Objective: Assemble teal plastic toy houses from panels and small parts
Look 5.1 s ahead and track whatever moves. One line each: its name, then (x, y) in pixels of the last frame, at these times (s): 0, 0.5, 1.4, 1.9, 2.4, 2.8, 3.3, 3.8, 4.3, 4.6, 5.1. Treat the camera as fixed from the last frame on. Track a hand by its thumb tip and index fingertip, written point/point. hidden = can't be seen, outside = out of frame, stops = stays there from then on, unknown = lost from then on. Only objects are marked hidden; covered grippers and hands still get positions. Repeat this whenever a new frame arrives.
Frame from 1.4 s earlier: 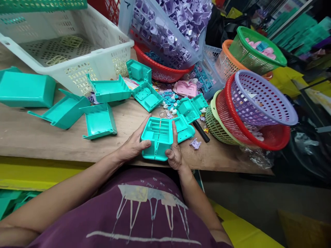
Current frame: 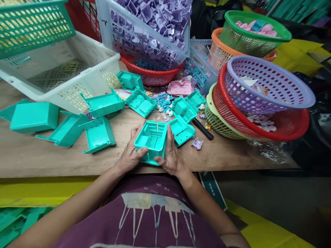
teal toy house base: (152, 141) (151, 151) (145, 142) (141, 146) (139, 140) (146, 139) (147, 134) (141, 142) (142, 140) (148, 141) (148, 135)
left hand: (148, 149)/(150, 127) (145, 170)/(145, 137) (145, 157)/(141, 134) (145, 155)/(143, 135) (141, 169)/(133, 118) (149, 158)/(142, 121) (149, 145)/(147, 129) (147, 154)/(142, 121) (140, 155)/(127, 120) (144, 158)/(150, 123) (149, 148)/(149, 118)
right hand: (149, 161)/(168, 127) (160, 148)/(161, 124) (135, 158)/(150, 119) (121, 149)/(133, 132) (138, 160)/(142, 123) (133, 158)/(136, 124) (128, 136)/(140, 127) (132, 148)/(141, 115) (140, 161)/(150, 113) (132, 155)/(154, 120) (141, 139)/(147, 117)

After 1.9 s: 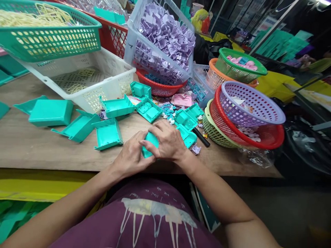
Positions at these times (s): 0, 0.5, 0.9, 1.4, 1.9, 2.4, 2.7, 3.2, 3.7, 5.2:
teal toy house base: (150, 145) (149, 139) (155, 140) (155, 136) (150, 141) (151, 140) (155, 142) (156, 136) (149, 138) (148, 145)
teal molded rectangular panel: (149, 110) (149, 110) (149, 110) (149, 110) (149, 110) (149, 110) (149, 110) (149, 110) (149, 110) (137, 105)
left hand: (154, 153)/(153, 135) (151, 164)/(150, 119) (156, 157)/(152, 124) (157, 145)/(156, 131) (156, 152)/(154, 123) (148, 153)/(140, 122) (151, 156)/(160, 125) (156, 148)/(160, 121) (143, 124)/(147, 126) (143, 115)/(147, 118)
right hand: (139, 144)/(146, 131) (147, 157)/(154, 125) (148, 152)/(150, 125) (144, 133)/(152, 129) (146, 144)/(153, 118) (150, 156)/(161, 117) (143, 151)/(162, 123) (152, 139)/(157, 120) (165, 127)/(161, 127) (166, 106)/(164, 107)

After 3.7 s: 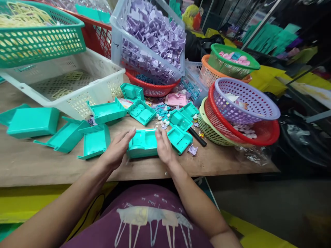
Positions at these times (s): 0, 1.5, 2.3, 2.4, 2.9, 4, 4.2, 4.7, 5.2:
teal toy house base: (143, 143) (142, 151) (142, 151) (143, 151) (141, 141) (145, 143) (146, 142) stops
small flat lilac clip: hidden hidden hidden hidden (155, 120) hidden hidden hidden (145, 146)
teal molded rectangular panel: (142, 112) (129, 110) (124, 117) stops
left hand: (135, 129)/(140, 131) (136, 119)/(141, 121) (128, 161)/(136, 150) (126, 157)/(131, 154) (136, 153)/(137, 150) (147, 158)/(144, 160) (147, 160)/(146, 158) (151, 161)/(152, 157) (150, 160)/(148, 158)
right hand: (158, 131)/(155, 131) (160, 108)/(158, 109) (153, 107)/(151, 108) (153, 107)/(152, 108) (154, 120)/(149, 111) (144, 150)/(144, 152) (144, 150)/(145, 153) (152, 151)/(150, 149) (148, 150)/(146, 150)

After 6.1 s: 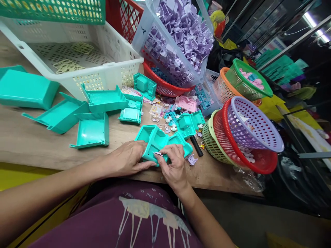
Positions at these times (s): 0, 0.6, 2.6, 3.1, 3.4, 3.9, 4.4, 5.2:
teal toy house base: (153, 143) (153, 143) (135, 140) (125, 137) (132, 139) (144, 140) (146, 141) (149, 144)
small purple plastic chair piece: (192, 160) (192, 160) hidden (154, 161) (154, 160) (165, 148) (157, 152) (156, 162)
small flat lilac clip: (159, 154) (159, 152) (138, 148) (132, 148) (139, 151) (146, 149) (149, 152) hidden
left hand: (153, 164)/(147, 158) (155, 165)/(146, 157) (138, 160)/(126, 159) (132, 156)/(119, 156) (139, 160)/(126, 159) (148, 160)/(147, 158) (150, 162)/(148, 157) (152, 164)/(147, 162)
right hand: (157, 154)/(158, 155) (159, 153)/(157, 154) (156, 164)/(154, 163) (155, 166)/(161, 165) (156, 164)/(157, 161) (166, 156)/(168, 143) (156, 158)/(156, 147) (158, 166)/(157, 159)

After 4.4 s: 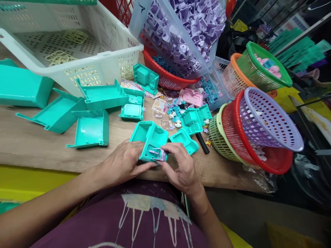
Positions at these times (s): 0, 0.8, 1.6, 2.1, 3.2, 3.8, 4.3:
teal toy house base: (149, 141) (152, 143) (155, 143) (158, 143) (158, 143) (157, 143) (161, 145)
small purple plastic chair piece: (162, 155) (161, 165) (164, 161) (165, 163) (162, 164) (162, 165) (163, 169)
left hand: (154, 163)/(152, 157) (156, 165)/(151, 162) (160, 168)/(156, 164) (155, 169)/(154, 168) (153, 167)/(154, 166) (159, 160)/(146, 167) (162, 165)/(150, 171)
right hand: (161, 160)/(160, 148) (163, 167)/(162, 160) (165, 165)/(168, 156) (166, 167)/(168, 159) (163, 169)/(165, 159) (160, 170)/(164, 161) (160, 172)/(164, 165)

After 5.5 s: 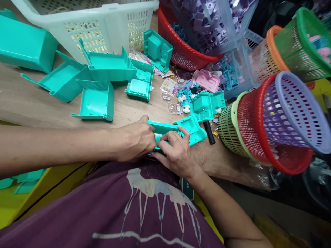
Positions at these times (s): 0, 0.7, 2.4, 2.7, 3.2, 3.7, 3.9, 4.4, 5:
teal toy house base: (164, 133) (155, 136) hidden (176, 133) (176, 129) (170, 125) (170, 122) (171, 119) (173, 119)
small purple plastic chair piece: hidden (146, 144) hidden (165, 145) (164, 141) (163, 133) (164, 127) (168, 123) (173, 124)
teal stepped compartment panel: (208, 105) (208, 105) (208, 105) (206, 112) (212, 110) stops
left hand: (147, 149)/(139, 152) (144, 147)/(144, 136) unknown
right hand: (151, 153)/(159, 148) (148, 150)/(158, 139) (191, 118)/(183, 109) (208, 94)/(216, 86) (199, 95)/(195, 97) (189, 98)/(184, 100) (184, 100)/(185, 103) (179, 130)/(178, 128) (183, 132)/(180, 131)

